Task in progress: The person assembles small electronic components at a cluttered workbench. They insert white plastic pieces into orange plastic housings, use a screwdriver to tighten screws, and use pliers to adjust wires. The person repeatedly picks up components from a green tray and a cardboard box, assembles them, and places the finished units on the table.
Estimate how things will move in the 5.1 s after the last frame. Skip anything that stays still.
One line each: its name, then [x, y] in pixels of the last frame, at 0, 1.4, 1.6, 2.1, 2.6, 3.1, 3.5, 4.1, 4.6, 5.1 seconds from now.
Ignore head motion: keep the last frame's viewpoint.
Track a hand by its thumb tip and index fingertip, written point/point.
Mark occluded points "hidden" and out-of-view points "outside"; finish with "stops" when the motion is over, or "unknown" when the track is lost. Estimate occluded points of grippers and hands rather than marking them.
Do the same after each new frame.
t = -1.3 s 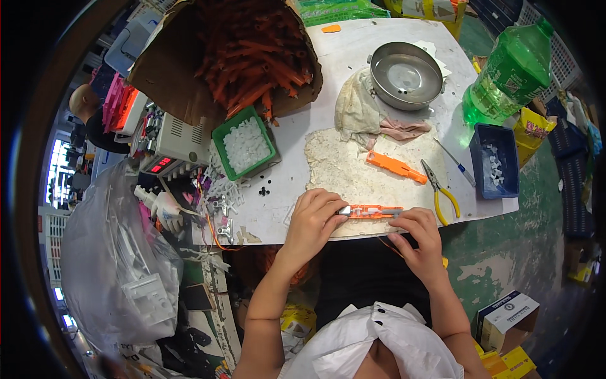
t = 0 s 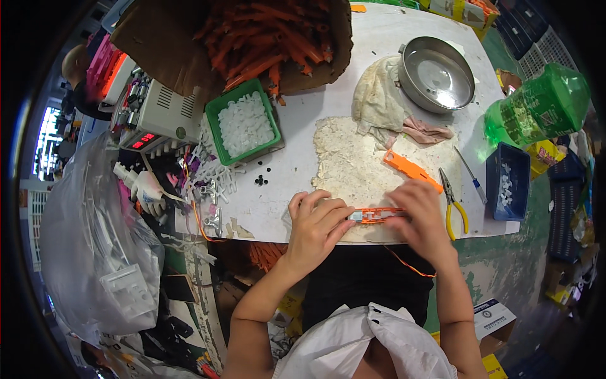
orange plastic housing with inner mechanism: [374, 215] [368, 223] [374, 222] [378, 224] [376, 216] [390, 242] [395, 262] [404, 264] [395, 278] [357, 253]
orange plastic cover half: [412, 171] [369, 219] [376, 218] [380, 221] [375, 213] [390, 237] [394, 258] [403, 261] [394, 275] [357, 253]
left hand: [350, 225]/[350, 211] [357, 237]/[353, 212] [356, 231]/[357, 211] [354, 233]/[357, 217] [354, 222]/[355, 207] [359, 247]/[358, 237] [380, 275]/[373, 259] [394, 287]/[393, 281] [386, 276]/[400, 263] [345, 262]/[371, 250]
right hand: [389, 219]/[392, 195] [385, 230]/[382, 209] [393, 228]/[391, 206] [413, 220]/[418, 220] [386, 224]/[399, 203] [418, 247]/[415, 227] [432, 253]/[414, 249] [397, 284]/[408, 231] [384, 294]/[385, 247] [465, 241]/[457, 231]

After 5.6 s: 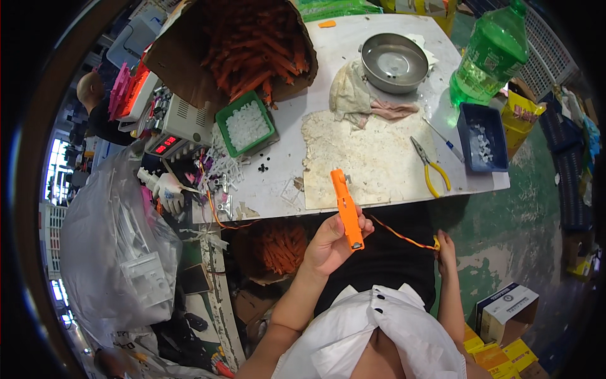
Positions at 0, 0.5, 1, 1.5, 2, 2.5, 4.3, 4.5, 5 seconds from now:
orange plastic housing with inner mechanism: [347, 209] [332, 181] [349, 182] [389, 138] [406, 105] [405, 104] hidden hidden hidden
orange plastic cover half: [347, 209] [332, 181] [349, 181] [389, 138] [406, 105] [405, 104] hidden hidden hidden
yellow power plug with orange wire: [437, 243] [458, 228] [383, 213] [413, 178] [422, 138] [421, 137] [388, 241] [419, 231] [400, 187]
left hand: [335, 221]/[359, 210] [335, 191]/[328, 175] [360, 191]/[352, 173] [367, 174]/[337, 148] [358, 172]/[356, 162] [361, 173]/[365, 168] [265, 79]/[261, 69] [286, 70]/[287, 58] [372, 186]/[370, 172]
right hand: [444, 229]/[437, 232] [470, 218]/[463, 214] [362, 222]/[382, 200] [392, 170]/[406, 166] [407, 132]/[421, 138] [406, 131]/[420, 139] [368, 241]/[374, 231] [394, 228]/[402, 223] [379, 193]/[400, 181]

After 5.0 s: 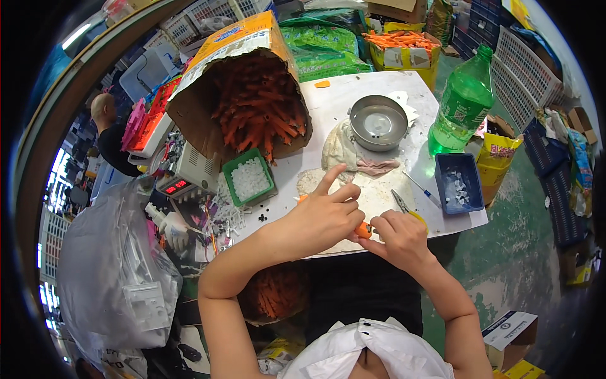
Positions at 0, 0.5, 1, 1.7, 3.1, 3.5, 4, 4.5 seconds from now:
assembled orange plastic unit: [360, 228] [376, 173] [392, 158] [321, 204] [337, 243] [339, 250] stops
yellow power plug with orange wire: [377, 233] [398, 211] [406, 194] [423, 287] [422, 276] stops
thin blue-handled screwdriver: [421, 189] [421, 189] [421, 189] [421, 189] [359, 227] [363, 236] [359, 249] [365, 251]
left hand: [353, 234]/[351, 222] [365, 234]/[373, 202] [344, 238]/[343, 227] [319, 219]/[309, 203] [337, 258]/[343, 240] [339, 265]/[343, 243] stops
right hand: [360, 240]/[378, 228] [382, 201]/[395, 204] [391, 186]/[402, 190] [433, 278]/[437, 275] [369, 230]/[367, 233] [374, 244]/[370, 233] [369, 253]/[365, 249] [374, 260]/[371, 253]

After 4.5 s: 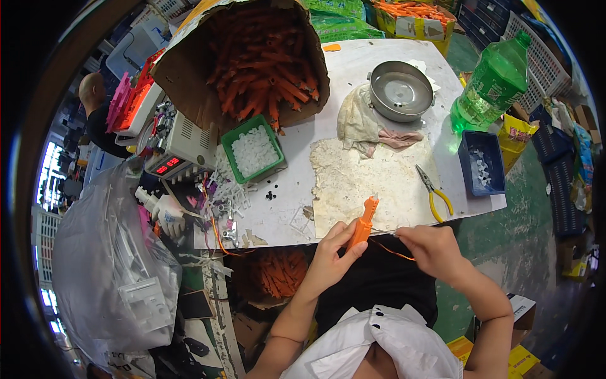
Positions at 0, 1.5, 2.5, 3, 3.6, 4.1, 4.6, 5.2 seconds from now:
assembled orange plastic unit: [363, 226] [343, 222] [360, 230] [362, 224] [358, 250] [349, 236] [350, 236] [353, 241]
thin blue-handled screwdriver: [393, 234] hidden hidden hidden [381, 224] [388, 238] [391, 237] [393, 243]
left hand: [364, 246]/[359, 220] [341, 231]/[348, 213] [358, 238]/[363, 221] [363, 244]/[360, 223] [372, 262]/[362, 225] [350, 252]/[351, 225] [349, 251]/[351, 224] [349, 251]/[351, 229]
right hand: [401, 244]/[397, 235] [324, 376]/outside unknown

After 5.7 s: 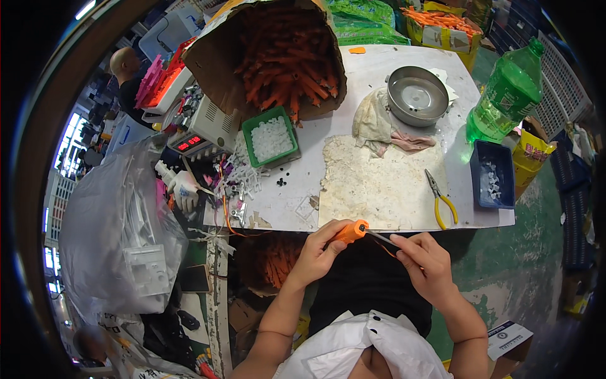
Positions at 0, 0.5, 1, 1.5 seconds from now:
left hand: [348, 243]/[352, 222] [349, 241]/[352, 222] [353, 241]/[356, 220] [362, 238]/[363, 214]

